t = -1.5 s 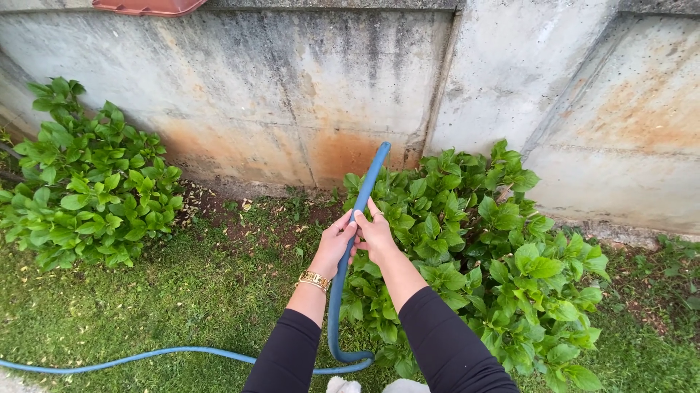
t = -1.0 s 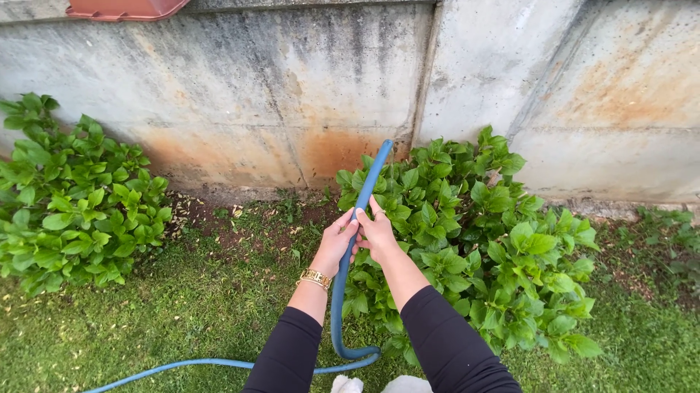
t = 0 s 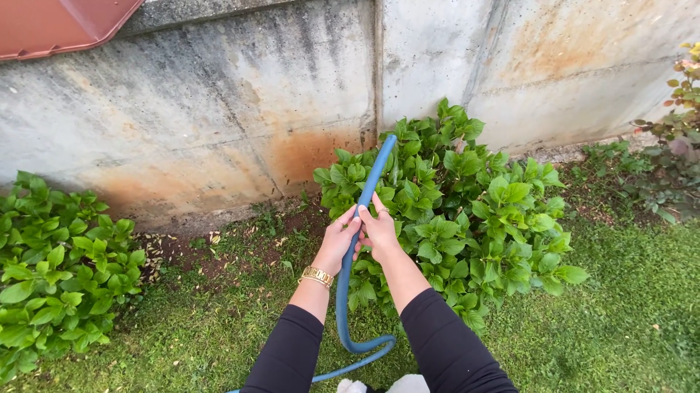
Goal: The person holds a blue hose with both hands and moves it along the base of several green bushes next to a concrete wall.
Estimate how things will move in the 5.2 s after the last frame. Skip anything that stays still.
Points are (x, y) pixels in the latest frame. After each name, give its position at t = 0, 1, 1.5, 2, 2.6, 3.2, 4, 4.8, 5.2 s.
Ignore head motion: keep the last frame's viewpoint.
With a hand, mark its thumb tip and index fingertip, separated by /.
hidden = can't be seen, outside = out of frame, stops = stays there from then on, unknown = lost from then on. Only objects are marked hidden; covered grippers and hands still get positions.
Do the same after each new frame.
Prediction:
blue garden hose: (349, 252) (391, 249) (401, 247) (407, 245) (404, 246) (394, 262) (371, 279) (336, 306) (328, 315)
left hand: (358, 219)/(356, 207) (408, 213)/(405, 200) (419, 211)/(415, 199) (424, 209)/(421, 197) (420, 212)/(416, 200) (408, 227)/(403, 216) (380, 248)/(375, 235) (341, 274)/(337, 260) (332, 283)/(328, 269)
right hand: (360, 209)/(373, 196) (407, 202)/(419, 190) (416, 198)/(425, 190) (421, 196)/(429, 188) (418, 199)/(426, 190) (406, 215)/(415, 202) (380, 236)/(391, 219) (341, 259)/(353, 241) (332, 269)/(344, 247)

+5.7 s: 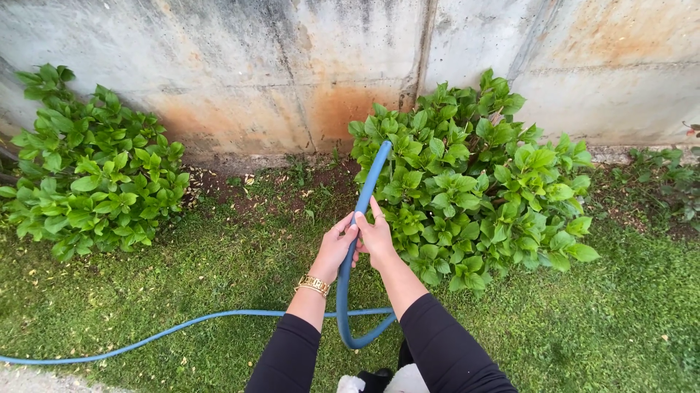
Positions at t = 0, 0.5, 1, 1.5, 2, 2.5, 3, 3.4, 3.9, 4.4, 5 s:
blue garden hose: (348, 257) (363, 273) (387, 281) (412, 286) (440, 289) (460, 292) (464, 294) (466, 291) (479, 282) (480, 262) (479, 247)
left hand: (355, 225)/(354, 214) (374, 243)/(373, 229) (402, 252)/(400, 237) (429, 257)/(425, 242) (461, 259)/(455, 242) (483, 261)/(477, 243) (484, 261)/(477, 244) (487, 260)/(478, 243) (502, 250)/(492, 234) (500, 231)/(493, 216) (499, 215)/(492, 203)
right hand: (357, 214)/(372, 198) (377, 231)/(392, 215) (404, 238)/(419, 221) (432, 242)/(445, 225) (463, 242)/(474, 226) (482, 244)/(494, 226) (486, 246)/(496, 226) (485, 243)/(494, 224) (500, 234)/(509, 216) (499, 217)/(509, 202) (498, 202)/(507, 188)

